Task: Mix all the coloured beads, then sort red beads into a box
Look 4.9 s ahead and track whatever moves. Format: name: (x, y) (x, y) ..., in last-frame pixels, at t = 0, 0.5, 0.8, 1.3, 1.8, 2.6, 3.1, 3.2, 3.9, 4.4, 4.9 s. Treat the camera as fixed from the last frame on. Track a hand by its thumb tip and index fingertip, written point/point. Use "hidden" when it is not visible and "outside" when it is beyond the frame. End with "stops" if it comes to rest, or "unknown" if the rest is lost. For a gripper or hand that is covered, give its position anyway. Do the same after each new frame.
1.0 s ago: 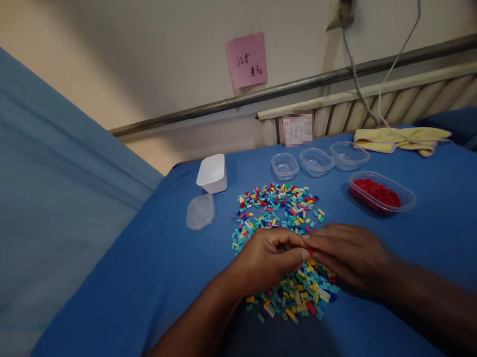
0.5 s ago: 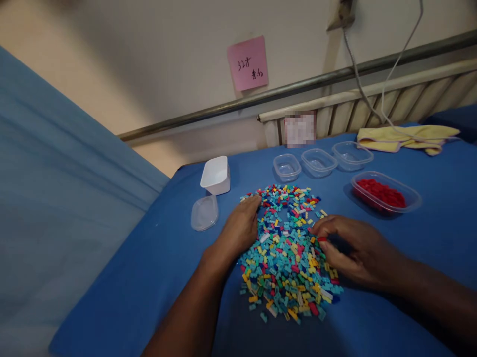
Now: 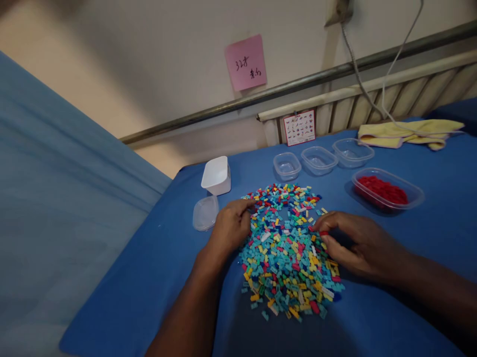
small bunch of red beads: (324, 233) (322, 235) (320, 235) (324, 234) (320, 221) (320, 218) (316, 216) (313, 214) (318, 212) (331, 214) hidden
red bead: hidden hidden hidden hidden hidden hidden (288, 200) (308, 206) (315, 209) hidden hidden
left hand: (246, 213)/(258, 204) (257, 214)/(268, 207) (270, 218)/(277, 211) (277, 223)/(285, 218) (268, 208)/(273, 206) (264, 204)/(266, 204) (291, 205)/(289, 204) (306, 210)/(302, 208) (316, 220)/(317, 220) (247, 206)/(243, 210) (271, 203)/(266, 201)
right hand: (325, 241)/(320, 239) (322, 241)/(319, 241) (322, 241)/(318, 241) (325, 239)/(321, 239) (319, 223)/(322, 223) (317, 222)/(320, 225) (313, 223)/(313, 218) (312, 219)/(313, 216) (317, 215)/(316, 212) (327, 213)/(323, 207) (332, 202)/(342, 225)

